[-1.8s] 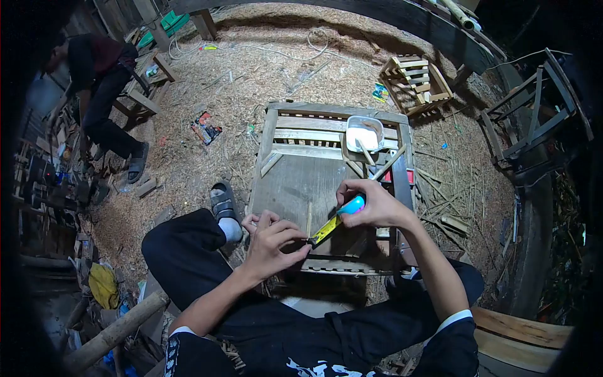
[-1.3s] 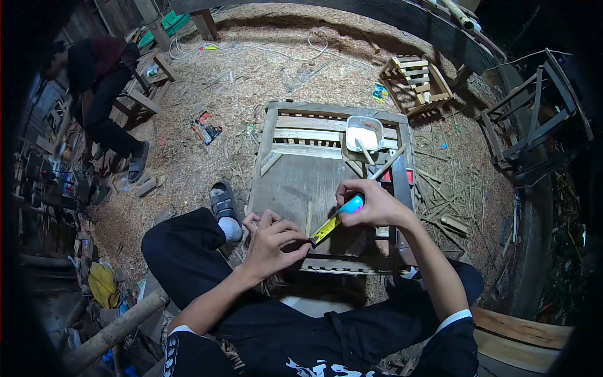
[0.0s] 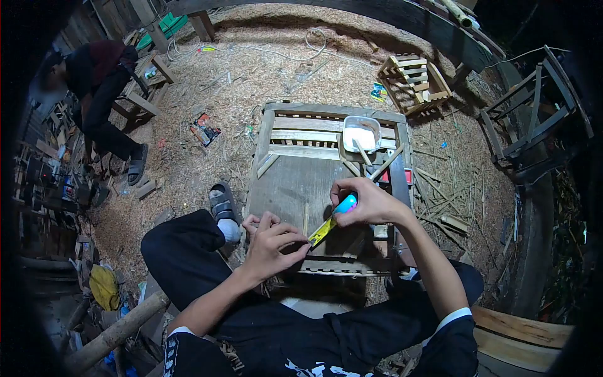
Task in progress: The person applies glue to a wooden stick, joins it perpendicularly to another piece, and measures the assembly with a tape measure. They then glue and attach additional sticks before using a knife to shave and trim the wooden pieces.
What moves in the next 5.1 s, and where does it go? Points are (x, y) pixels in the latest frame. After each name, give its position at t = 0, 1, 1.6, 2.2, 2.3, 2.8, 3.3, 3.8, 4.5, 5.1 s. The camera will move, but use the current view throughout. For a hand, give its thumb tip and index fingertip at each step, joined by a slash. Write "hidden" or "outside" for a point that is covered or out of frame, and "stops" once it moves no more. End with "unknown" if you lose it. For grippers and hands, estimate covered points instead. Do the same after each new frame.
blue tape measure: (346, 204) (345, 202) (346, 203) (345, 203) (345, 203) (374, 200) (414, 221) (445, 223) (501, 252) (470, 252)
long thin wooden stick: (361, 188) (361, 187) (361, 187) (360, 187) (360, 187) (358, 192) (364, 193) (404, 198) (506, 236) (451, 246)
right hand: (339, 219)/(340, 201) (337, 216)/(341, 196) (338, 217)/(342, 197) (338, 218)/(341, 197) (338, 217)/(341, 197) (362, 210)/(366, 194) (401, 220)/(409, 205) (447, 219)/(442, 190) (508, 256)/(510, 231) (466, 247)/(471, 229)

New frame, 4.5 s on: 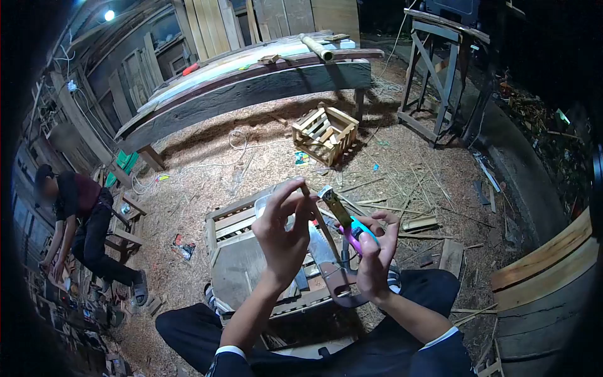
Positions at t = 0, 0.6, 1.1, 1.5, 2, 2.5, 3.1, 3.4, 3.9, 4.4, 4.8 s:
blue tape measure: (362, 236) (322, 252) (309, 255) (312, 255) (310, 259) stops
long thin wooden stick: (323, 226) (307, 255) (304, 259) (312, 262) (321, 268) stops
left hand: (310, 201)/(299, 177) (276, 243)/(265, 234) (273, 251)/(261, 232) (273, 247)/(264, 236) (282, 254)/(263, 240) (284, 257)/(254, 234) (286, 261)/(250, 239) (284, 260)/(248, 240) (272, 255)/(260, 238) (275, 249)/(272, 237) (286, 259)/(271, 234)
right hand: (362, 236)/(373, 212) (308, 250)/(316, 236) (296, 253)/(301, 241) (297, 252)/(305, 242) (297, 258)/(302, 246) (296, 260)/(302, 248) stops

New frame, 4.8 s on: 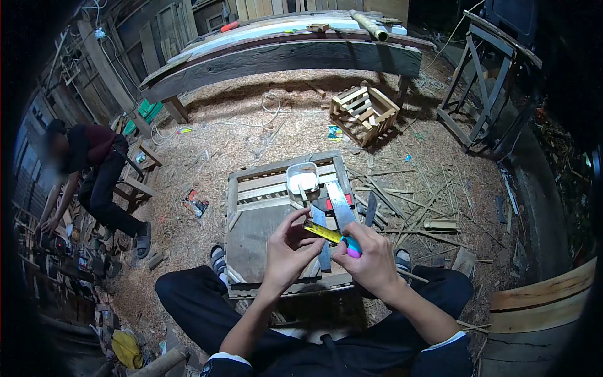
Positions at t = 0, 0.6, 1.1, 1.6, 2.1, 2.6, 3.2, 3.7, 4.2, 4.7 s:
blue tape measure: (352, 246) (352, 246) (351, 247) (357, 243) (383, 216) (358, 221) (315, 211) (342, 206) (269, 204) (256, 191)
long thin wooden stick: (360, 254) (361, 255) (362, 255) (370, 252) (311, 220) (278, 223) (254, 234) (269, 239) (259, 238) (257, 236)
left hand: (324, 238)/(311, 207) (324, 238)/(303, 209) (323, 238)/(296, 218) (323, 243)/(295, 218) (264, 228)/(241, 213) (243, 231)/(225, 218) (229, 239)/(211, 225) (236, 239)/(219, 223) (231, 238)/(216, 221) (232, 233)/(219, 219)
right hand: (340, 244)/(347, 232) (339, 244)/(347, 231) (337, 245)/(347, 232) (344, 239)/(352, 227) (366, 208)/(377, 195) (329, 212)/(339, 206) (285, 215)/(299, 195) (314, 207)/(325, 192) (253, 210)/(253, 195) (257, 211)/(259, 207)

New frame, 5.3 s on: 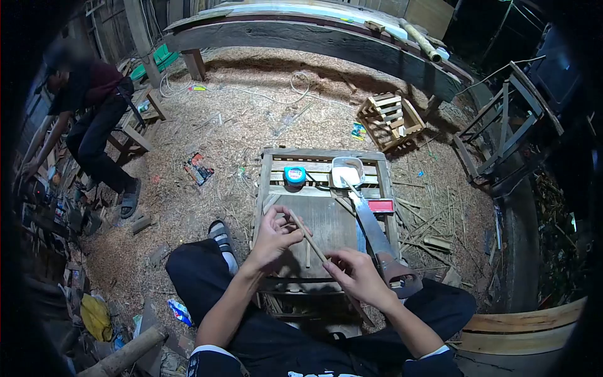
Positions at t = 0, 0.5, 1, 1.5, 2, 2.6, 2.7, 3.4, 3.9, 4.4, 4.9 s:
long thin wooden stick: (328, 264) (323, 263) (318, 258) (325, 259) (331, 265) (366, 247) (365, 246) (334, 265) (275, 273) (223, 260) (228, 261)
hand saw with wooden handle: (377, 240) (377, 240) (377, 240) (368, 241) (381, 243) (405, 264) (403, 263) (393, 247) (387, 228) stops
left hand: (303, 232)/(289, 211) (307, 222)/(296, 210) (313, 213)/(314, 211) (371, 240)/(365, 234) (379, 251)/(373, 247) (408, 252)/(402, 246) (406, 252)/(400, 246) (386, 251)/(379, 245) (321, 252)/(315, 245) (265, 234)/(261, 225) (264, 238)/(261, 235)
right hand: (326, 263)/(325, 252) (321, 260)/(322, 248) (321, 257)/(322, 246) (386, 271)/(392, 260) (402, 288)/(411, 275) (421, 287)/(429, 279) (419, 287)/(426, 279) (411, 269)/(420, 258) (376, 267)/(381, 259) (341, 237)/(351, 216) (337, 238)/(348, 215)

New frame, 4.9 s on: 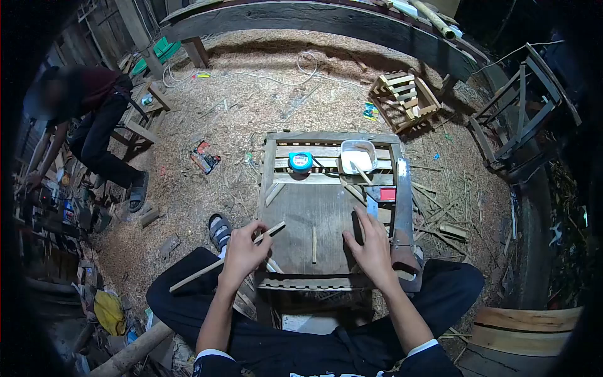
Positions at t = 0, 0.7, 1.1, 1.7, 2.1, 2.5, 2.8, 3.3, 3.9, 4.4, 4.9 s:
long thin wooden stick: (229, 258) (211, 238) (207, 204) (216, 198) (212, 202) (202, 218) (201, 223) (203, 227) (204, 227) (198, 230) (204, 231)
octagonal wooden board: (315, 227) (294, 203) (284, 166) (290, 166) stops
left hand: (267, 233)/(264, 228) (240, 207)/(239, 200) (236, 170)/(235, 167) (245, 167)/(244, 165) (241, 169)/(240, 167) (230, 193)/(230, 187) (227, 199)/(226, 193) (232, 211)/(232, 204) (234, 213)/(234, 206) (232, 215)/(231, 207) (238, 221)/(240, 208)
right hand: (346, 231)/(358, 206) (329, 203)/(336, 183) (311, 163)/(321, 146) (311, 168)/(320, 148) (306, 172)/(311, 151) (283, 196)/(281, 177) (283, 195)/(284, 176) (256, 206)/(253, 188) (260, 207)/(251, 192) stops

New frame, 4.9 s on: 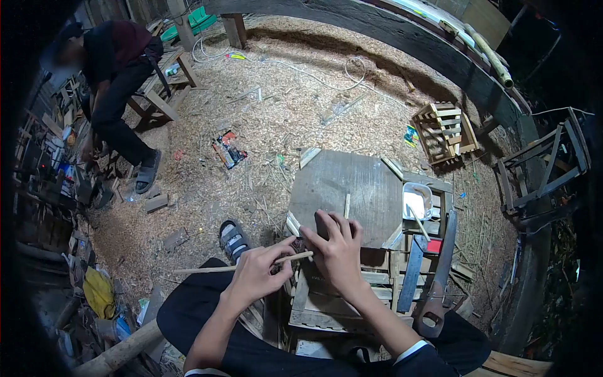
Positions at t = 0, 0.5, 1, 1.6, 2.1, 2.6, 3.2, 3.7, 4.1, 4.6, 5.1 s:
long thin wooden stick: (244, 267) (243, 266) (244, 266) (285, 266) (317, 263) (355, 292) (400, 299) (414, 289) stops
hand saw with wooden handle: (443, 268) (443, 268) (443, 268) (443, 268) (443, 268) (442, 270) (459, 296) (451, 303) (452, 298) stops
left hand: (288, 261)/(292, 246) (287, 260)/(293, 245) (287, 260)/(292, 240) (335, 269)/(341, 254) (367, 267)/(374, 250) (399, 288)/(402, 279) (434, 302)/(434, 293) (442, 296)/(441, 288) (445, 291)/(443, 285) (439, 293)/(444, 283) (440, 293)/(445, 286)
right hand: (314, 244)/(304, 227) (313, 243)/(304, 227) (313, 242)/(309, 223) (385, 251)/(395, 233) (392, 253)/(402, 235) (421, 308)/(435, 296) (454, 323)/(466, 316) (449, 332)/(457, 326) stops

